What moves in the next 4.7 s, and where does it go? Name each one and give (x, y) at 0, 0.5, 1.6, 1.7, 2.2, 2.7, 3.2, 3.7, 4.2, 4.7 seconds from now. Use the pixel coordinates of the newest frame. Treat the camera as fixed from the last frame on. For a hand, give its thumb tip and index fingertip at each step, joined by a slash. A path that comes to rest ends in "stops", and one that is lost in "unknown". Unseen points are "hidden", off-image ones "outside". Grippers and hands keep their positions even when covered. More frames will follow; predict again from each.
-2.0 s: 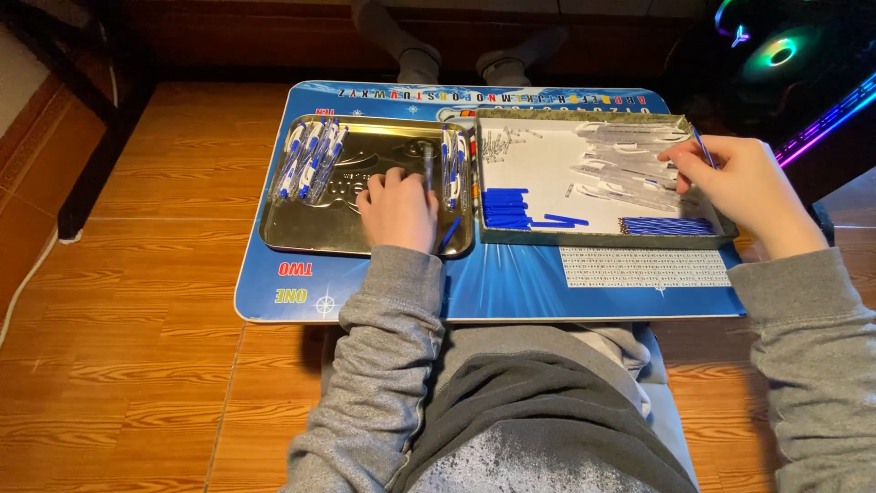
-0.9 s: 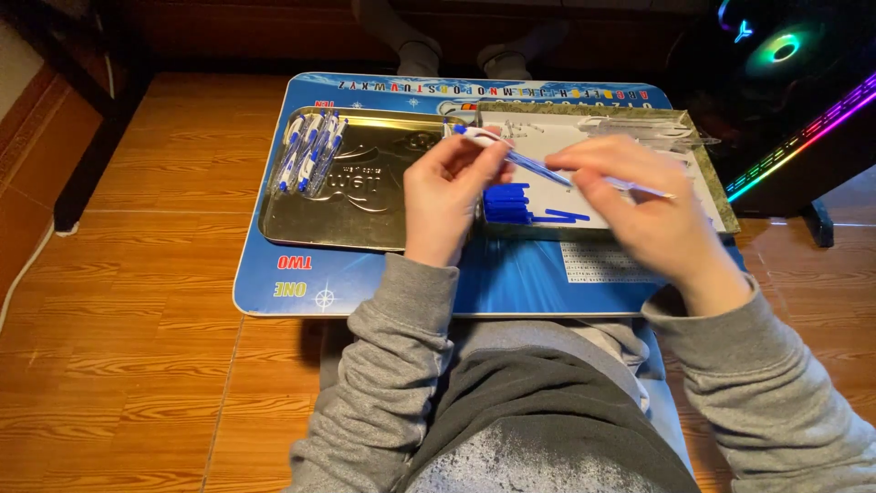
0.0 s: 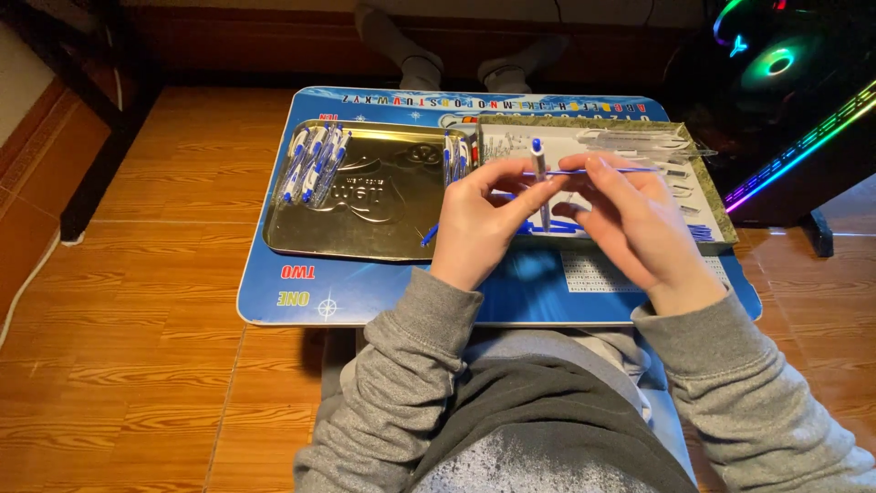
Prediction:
thin blue ink refill: (600, 171) (631, 153) (549, 145) (546, 155) (531, 199) (600, 149) (622, 114) (624, 97) (649, 123) (664, 139)
clear pen with white clip: (542, 181) (543, 193) (499, 194) (497, 194) (511, 204) (516, 175) (537, 129) (553, 93) (650, 61) hidden
thin blue ink refill: hidden hidden hidden hidden hidden hidden hidden (519, 158) (506, 124) (484, 121)
left hand: (558, 185)/(542, 161) (559, 194)/(548, 181) (506, 174)/(517, 173) (503, 175)/(516, 174) (509, 180)/(520, 176) (472, 167)/(467, 159) (497, 178)/(506, 176) (500, 187)/(511, 179) (485, 178)/(498, 172) (474, 175)/(486, 166)
right hand: (588, 160)/(559, 164) (611, 157)/(590, 135) (518, 186)/(509, 175) (519, 205)/(508, 198) (519, 216)/(521, 207) (552, 157)/(519, 161) (547, 128)/(536, 128) (543, 100)/(539, 103) (646, 57)/(642, 46) (648, 149)/(641, 145)

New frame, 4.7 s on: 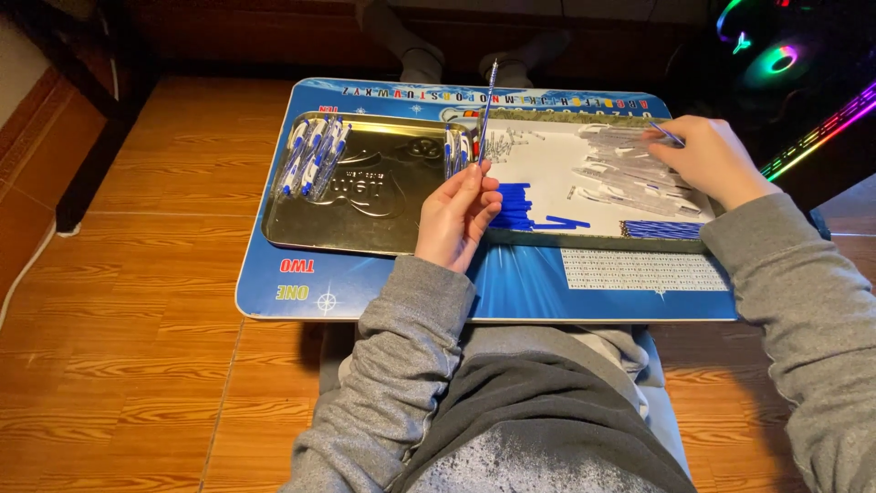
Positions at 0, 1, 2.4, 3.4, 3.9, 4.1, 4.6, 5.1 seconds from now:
thin blue ink refill: (668, 136) (604, 58) (674, 173) (689, 182) (704, 176) (705, 131) (657, 134) (638, 134)
clear pen with white clip: (330, 160) (330, 160) (330, 160) (330, 160) (360, 149) (430, 125) (559, 160) (571, 188)
thin blue ink refill: (487, 115) (533, 127) (663, 219) (663, 219) hidden hidden hidden hidden
blue plastic pen plunger: hidden hidden hidden hidden hidden (440, 75) (516, 114) (594, 155)
left hand: (477, 170)/(489, 161) (506, 182)/(515, 179) (507, 187)/(522, 185) (356, 172)/(331, 150) (356, 161)/(347, 165) (425, 148)/(420, 139) (535, 168)/(545, 151) (562, 190)/(576, 210)
right hand: (651, 145)/(644, 141) (551, 67)/(543, 74) (649, 194)/(643, 189) (663, 192)/(673, 189) (672, 177)/(667, 181) (684, 145)/(650, 159) (641, 120)/(605, 114) (635, 113)/(587, 113)

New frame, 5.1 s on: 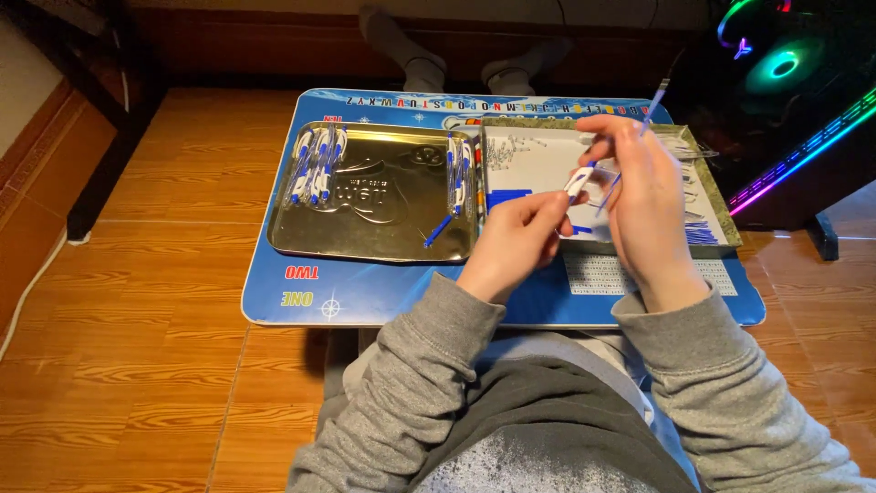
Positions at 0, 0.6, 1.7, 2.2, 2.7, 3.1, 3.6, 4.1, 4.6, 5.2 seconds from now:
thin blue ink refill: (634, 144) (615, 172) hidden hidden hidden hidden hidden (541, 205) (607, 175) (654, 107)
clear pen with white clip: (567, 197) (523, 196) (505, 208) (504, 206) (512, 224) (515, 233) (507, 244) (511, 241) (541, 185) (590, 89)
blue plastic pen plunger: (591, 164) (531, 136) (498, 148) (495, 146) (519, 171) (536, 178) (505, 183) hidden hidden hidden
left hand: (561, 199)/(575, 218) (524, 168)/(539, 172) (510, 189)/(508, 170) (508, 187)/(508, 171) (523, 196)/(529, 174) (525, 199)/(534, 194) (518, 203)/(539, 203) (516, 205)/(532, 186) (474, 182)/(475, 175) (511, 203)/(523, 190)
right hand: (630, 124)/(583, 124) (614, 158)/(575, 162) unknown

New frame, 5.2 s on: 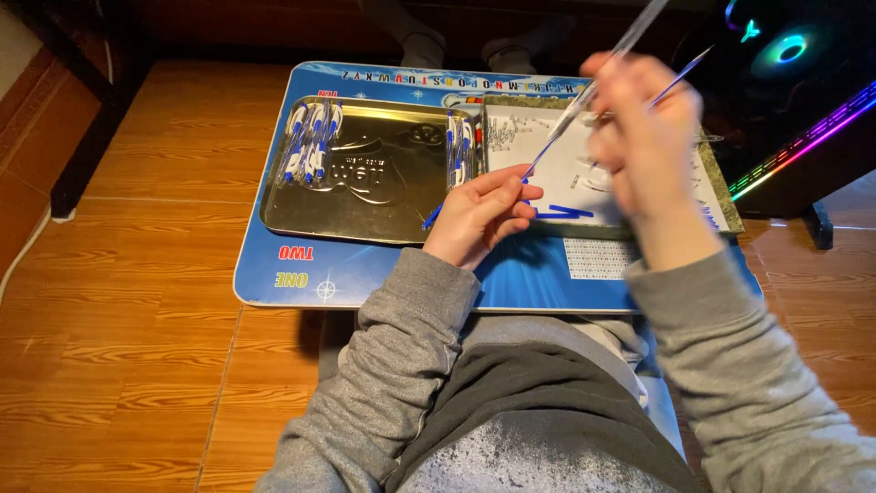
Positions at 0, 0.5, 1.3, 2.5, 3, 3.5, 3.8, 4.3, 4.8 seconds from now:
thin blue ink refill: (676, 81) (673, 110) (671, 136) hidden (526, 115) (532, 102) (552, 87) (681, 117) (681, 191)
clear pen with white clip: (613, 58) (661, 86) hidden hidden hidden hidden hidden hidden hidden
thin blue ink refill: (545, 148) (547, 124) (534, 123) (545, 129) (544, 126) (513, 113) (504, 110) (636, 142) (663, 209)
left hand: (517, 183)/(529, 169) (516, 179)/(530, 169) (511, 181)/(519, 167) (516, 182)/(522, 164) (513, 179)/(522, 163) (501, 174)/(505, 148) (493, 170)/(499, 152) (513, 177)/(531, 159) (514, 180)/(534, 165)
right hand: (606, 64)/(603, 98) (656, 102)/(654, 90) (657, 153)/(654, 144) (511, 128)/(513, 132) (483, 135)/(491, 140) (491, 122)/(490, 123) (510, 99)/(487, 101) (626, 130)/(624, 124) (660, 217)/(658, 213)

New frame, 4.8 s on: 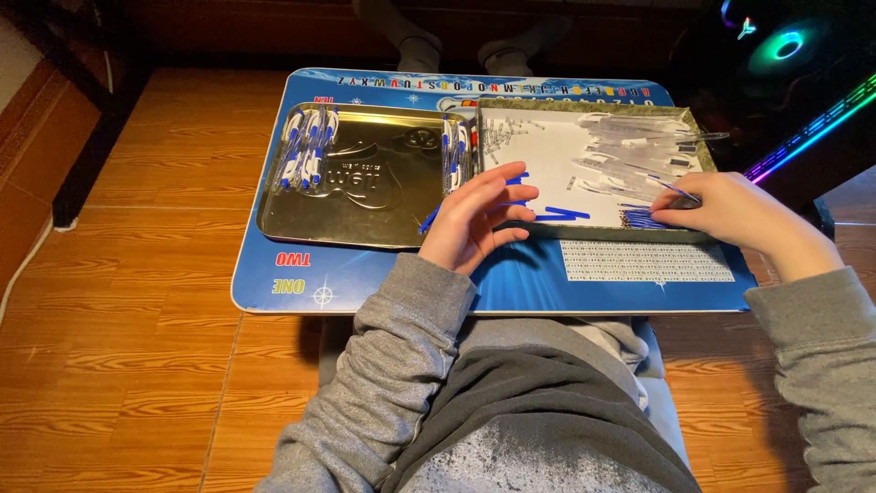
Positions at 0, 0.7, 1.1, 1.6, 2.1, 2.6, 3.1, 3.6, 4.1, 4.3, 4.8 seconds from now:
thin blue ink refill: (675, 190) (670, 190) (675, 193) (688, 180) (691, 167) (675, 132) (608, 163) (568, 194) (577, 174) (600, 157) (635, 160)
clear pen with white clip: (316, 151) (316, 151) (316, 151) (336, 145) (355, 173) (430, 151) (535, 184) (495, 178) (527, 193) (510, 191) (534, 206)
blue plastic pen plunger: hidden hidden hidden hidden hidden hidden (471, 160) (443, 161) (523, 147) (498, 135) (569, 176)
left hand: (505, 182)/(526, 167) (473, 179)/(490, 166) (370, 171)/(363, 158) (371, 182)/(356, 170) (351, 182)/(339, 185) (427, 152)/(434, 137) (510, 163)/(511, 167) (487, 153)/(484, 171) (539, 182)/(526, 174) (528, 172)/(520, 169) (556, 210)/(544, 200)
right hand: (655, 216)/(653, 213) (647, 214)/(650, 214) (651, 214)/(655, 217) (657, 194)/(668, 203) (661, 174)/(665, 187) (640, 133)/(615, 145) (585, 157)/(554, 160) (530, 185)/(507, 177) (567, 168)/(535, 176) (597, 148)/(566, 140) (587, 162)/(568, 158)

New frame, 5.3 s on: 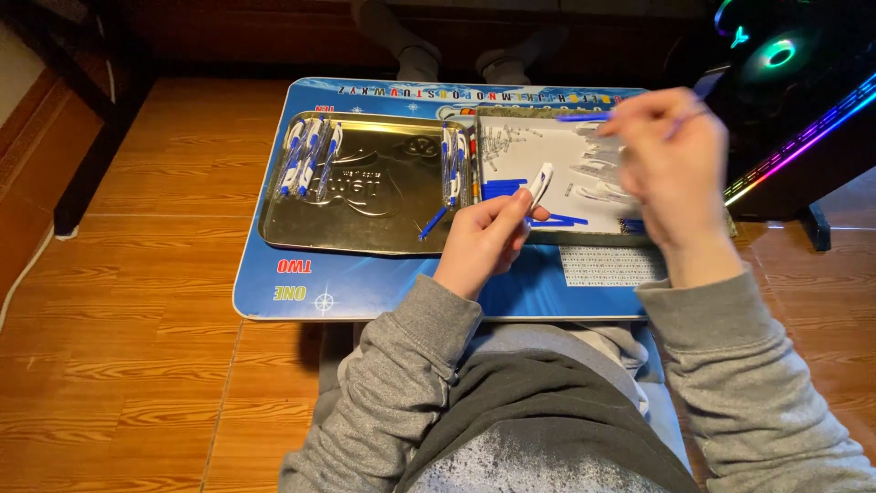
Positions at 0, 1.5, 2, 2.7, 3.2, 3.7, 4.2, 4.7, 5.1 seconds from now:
thin blue ink refill: (688, 110) hidden hidden hidden (620, 131) (631, 123) (639, 117) (632, 118) (585, 76)
clear pen with white clip: (530, 203) (548, 227) (549, 225) (545, 244) (551, 138) (643, 24) (610, 114) (616, 131) hidden
thin blue ink refill: hidden hidden hidden hidden hidden (528, 140) (486, 82) (505, 110) (513, 124)
left hand: (527, 193)/(546, 220) (549, 215)/(563, 238) (549, 215)/(568, 236) (528, 207)/(534, 176) (499, 182)/(496, 175) (508, 187)/(513, 170) (473, 136)/(477, 129) (482, 153)/(485, 145) (490, 162)/(493, 153)

